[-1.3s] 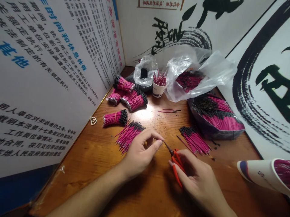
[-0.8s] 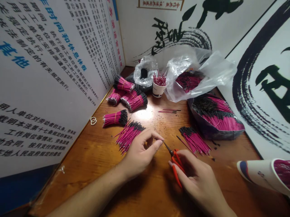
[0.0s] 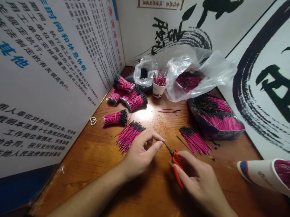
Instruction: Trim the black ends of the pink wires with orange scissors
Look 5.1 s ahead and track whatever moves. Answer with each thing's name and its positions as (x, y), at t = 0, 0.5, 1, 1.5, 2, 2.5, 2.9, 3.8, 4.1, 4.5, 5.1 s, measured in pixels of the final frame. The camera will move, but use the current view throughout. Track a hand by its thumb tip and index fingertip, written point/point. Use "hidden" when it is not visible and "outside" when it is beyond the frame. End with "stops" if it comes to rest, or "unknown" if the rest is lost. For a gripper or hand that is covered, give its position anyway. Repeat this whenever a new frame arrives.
orange scissors: (175, 159) (180, 154) (201, 146) (204, 146) (201, 146) (204, 146) (201, 146) (187, 154) (182, 158) (176, 160) (175, 159)
pink wire with black end: hidden hidden hidden hidden hidden hidden hidden hidden (171, 148) (169, 156) (160, 140)
left hand: (162, 141)/(163, 144) (161, 141)/(162, 144) (139, 127)/(137, 131) (141, 126)/(140, 127) (148, 134)/(148, 140) (150, 138)/(151, 143) (151, 140)/(152, 144) (155, 143)/(157, 148) (166, 147)/(166, 147) (166, 147)/(164, 147) (160, 140)/(161, 142)
right hand: (175, 164)/(173, 163) (177, 158)/(178, 157) (200, 148)/(201, 145) (201, 149)/(203, 144) (199, 149)/(201, 146) (200, 148)/(202, 145) (198, 149)/(200, 146) unknown

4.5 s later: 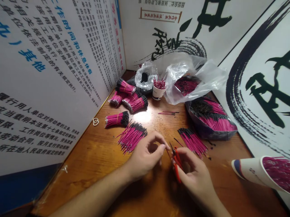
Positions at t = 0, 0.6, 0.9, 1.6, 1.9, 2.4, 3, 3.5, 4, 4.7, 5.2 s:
pink wire with black end: (169, 154) (161, 139) (162, 139) stops
left hand: (167, 145)/(165, 146) (161, 139)/(161, 141) (161, 140)/(162, 142) (161, 141)/(163, 144) stops
right hand: (173, 162)/(172, 155) (171, 162)/(170, 157) (171, 162)/(170, 158) (172, 161)/(171, 163) (171, 162)/(170, 161) (171, 163)/(170, 162) (172, 163)/(171, 164) (172, 163)/(171, 162) (171, 163)/(170, 163) (172, 163)/(170, 162) (172, 163)/(172, 164)

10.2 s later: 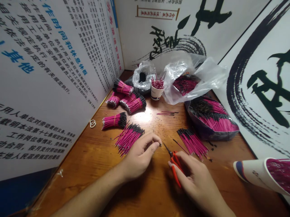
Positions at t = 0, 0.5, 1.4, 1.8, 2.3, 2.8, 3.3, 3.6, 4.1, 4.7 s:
orange scissors: (174, 160) (176, 156) (174, 143) (174, 142) (172, 143) (184, 136) (179, 142) (177, 147) (176, 146) (171, 148)
pink wire with black end: hidden hidden hidden hidden hidden hidden hidden (173, 146) (160, 135) (158, 133)
left hand: (158, 142)/(161, 148) (158, 142)/(157, 144) (162, 149)/(162, 150) (161, 146)/(156, 153) (133, 125)/(128, 130) (139, 131)/(133, 135) (154, 142)/(152, 147) (174, 149)/(174, 153) (163, 137)/(161, 140) (158, 135)/(160, 137)
right hand: (172, 165)/(174, 169) (174, 160)/(173, 158) (168, 149)/(165, 145) (171, 148)/(168, 146) (171, 148)/(169, 146) (186, 142)/(187, 142) (179, 148)/(181, 148) (174, 153)/(174, 151) (170, 150)/(174, 151) (169, 153)/(173, 155)

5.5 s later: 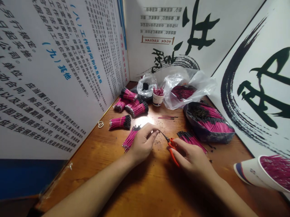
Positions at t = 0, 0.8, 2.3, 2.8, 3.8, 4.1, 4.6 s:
orange scissors: (171, 145) (171, 145) (171, 145) (173, 144) (188, 134) stops
left hand: (158, 131)/(160, 135) (159, 131)/(161, 135) (159, 131)/(161, 136) (158, 130)/(160, 137) (148, 127)/(146, 132) (143, 128)/(141, 131) (148, 127)/(148, 128)
right hand: (170, 149)/(172, 152) (169, 149)/(172, 152) (170, 150)/(172, 152) (173, 148)/(173, 150) (186, 139)/(189, 140) stops

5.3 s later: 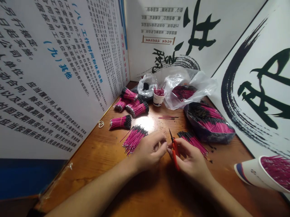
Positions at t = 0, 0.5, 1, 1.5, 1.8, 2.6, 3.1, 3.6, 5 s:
orange scissors: (174, 146) (172, 144) (172, 144) (171, 145) (171, 145) (173, 145) (187, 138) (185, 138) (183, 138)
pink wire with black end: (168, 145) (160, 135) (159, 132) (159, 131) (159, 132) (160, 132) hidden hidden hidden
left hand: (167, 143)/(165, 149) (161, 135)/(163, 139) (159, 132)/(162, 137) (159, 132)/(161, 136) (159, 132)/(161, 137) (160, 133)/(162, 137) (150, 127)/(147, 132) (142, 128)/(141, 131) (152, 134)/(151, 137)
right hand: (169, 153)/(168, 150) (171, 148)/(171, 150) (171, 148)/(171, 151) (171, 151)/(172, 153) (170, 150)/(171, 152) (172, 150)/(172, 152) (187, 143)/(191, 145) (186, 142)/(191, 146) (184, 142)/(187, 146)

